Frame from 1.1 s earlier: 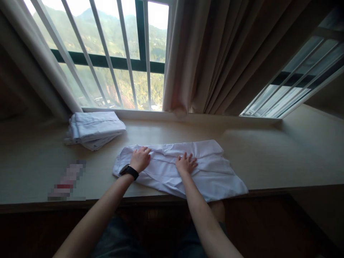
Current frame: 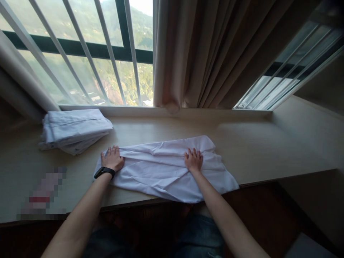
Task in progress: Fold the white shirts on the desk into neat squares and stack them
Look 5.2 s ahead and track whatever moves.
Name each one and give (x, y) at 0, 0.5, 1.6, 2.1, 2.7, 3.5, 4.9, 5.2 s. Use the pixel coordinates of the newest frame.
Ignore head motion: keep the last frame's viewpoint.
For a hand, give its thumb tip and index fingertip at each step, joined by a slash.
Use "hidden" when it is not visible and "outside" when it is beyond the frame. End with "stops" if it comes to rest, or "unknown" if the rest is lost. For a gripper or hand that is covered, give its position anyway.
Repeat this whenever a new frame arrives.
white collared shirt: (168, 169) (165, 172) (163, 174) (160, 165) (157, 172) (153, 172) (158, 175) (158, 175)
left hand: (122, 155)/(117, 147) (144, 200)/(154, 184) (151, 183)/(150, 185) (152, 168)/(149, 172) (147, 175)/(145, 169) (165, 172)/(165, 162) (152, 175)/(153, 164) (152, 173)/(149, 162)
right hand: (186, 153)/(189, 148) (230, 198)/(218, 179) (241, 171)/(239, 168) (219, 153)/(219, 153) (215, 162)/(216, 163) (209, 159)/(210, 156) (156, 159)/(156, 150) (170, 157)/(169, 151)

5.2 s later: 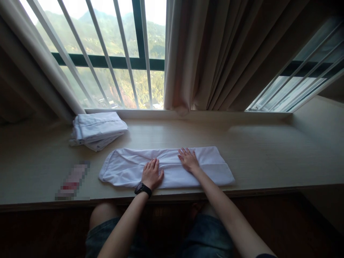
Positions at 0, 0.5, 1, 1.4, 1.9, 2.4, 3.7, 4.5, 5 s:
white collared shirt: (168, 168) (168, 168) (168, 168) (170, 174) (169, 173) (167, 170) (165, 175) (146, 175) (141, 177)
left hand: (163, 170)/(160, 160) (163, 171)/(161, 161) (154, 175)/(153, 169) (133, 185)/(130, 188) (129, 185)/(125, 188) (159, 184)/(163, 174) (169, 179)/(169, 166) (170, 179)/(170, 167) unknown
right hand: (179, 157)/(179, 151) (218, 158)/(217, 154) (193, 170)/(191, 164) (194, 170)/(192, 164) (198, 168)/(199, 162) (191, 171)/(190, 163) (225, 166)/(223, 170) (164, 162)/(170, 164) (168, 182)/(166, 172)

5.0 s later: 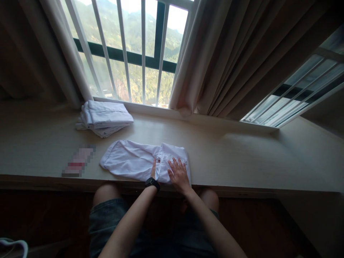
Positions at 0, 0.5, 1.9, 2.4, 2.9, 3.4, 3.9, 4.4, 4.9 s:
white collared shirt: (148, 162) (149, 162) (147, 162) (147, 162) (144, 161) (144, 163) (144, 163) (144, 163) (140, 161)
right hand: (169, 171)/(168, 162) (168, 178)/(166, 168) (176, 164)/(177, 157) (178, 163)/(177, 157) (168, 186)/(165, 171) (169, 178)/(163, 170) (159, 180)/(155, 173) (161, 176)/(159, 165) (168, 172)/(167, 162)

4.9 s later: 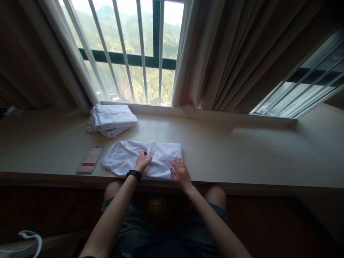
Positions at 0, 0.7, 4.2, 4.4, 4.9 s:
white collared shirt: (144, 159) (146, 160) (171, 162) stops
left hand: (151, 156)/(148, 154) (155, 157)/(156, 152) (162, 183)/(170, 173) (165, 180)/(167, 170) (160, 168)/(161, 161)
right hand: (172, 169)/(170, 160) (172, 163)/(173, 158) (173, 175)/(171, 168) (193, 180)/(190, 176) (183, 173)/(184, 166)

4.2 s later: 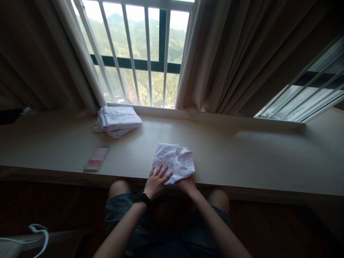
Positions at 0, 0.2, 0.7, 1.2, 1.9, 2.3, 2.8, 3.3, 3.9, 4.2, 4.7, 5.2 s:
white collared shirt: (174, 163) (173, 164) (173, 163) (180, 167) (180, 168) (179, 165) stops
left hand: (165, 183)/(173, 173) (168, 180)/(170, 170) (163, 168)/(164, 162) (172, 166)/(175, 159) (171, 156)/(170, 149) (171, 158)/(168, 149) (164, 153)/(164, 153) (173, 151)/(174, 145) (178, 163)/(179, 154) (177, 166)/(177, 157) (172, 170)/(172, 160) (158, 163)/(158, 157)
right hand: (175, 176)/(174, 168) (195, 181)/(192, 177) (186, 174)/(186, 167) (192, 158)/(190, 152) (197, 168)/(200, 165) (198, 163)/(197, 159) (198, 161)/(199, 159) (197, 157)/(197, 153) (180, 161)/(183, 152) (179, 163)/(181, 154) (175, 166)/(178, 157) (168, 177)/(169, 165)

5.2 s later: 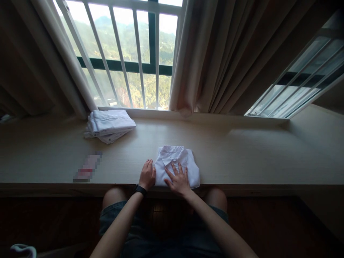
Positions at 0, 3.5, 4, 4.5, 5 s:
white collared shirt: (176, 166) (176, 166) (192, 151) (207, 136) (204, 136)
white collared shirt: hidden (179, 108) (166, 121) (161, 152) (159, 149)
right hand: (166, 180)/(165, 168) (191, 2)/outside (229, 95)/(224, 79) (214, 146)/(213, 143) (218, 143)/(220, 141)

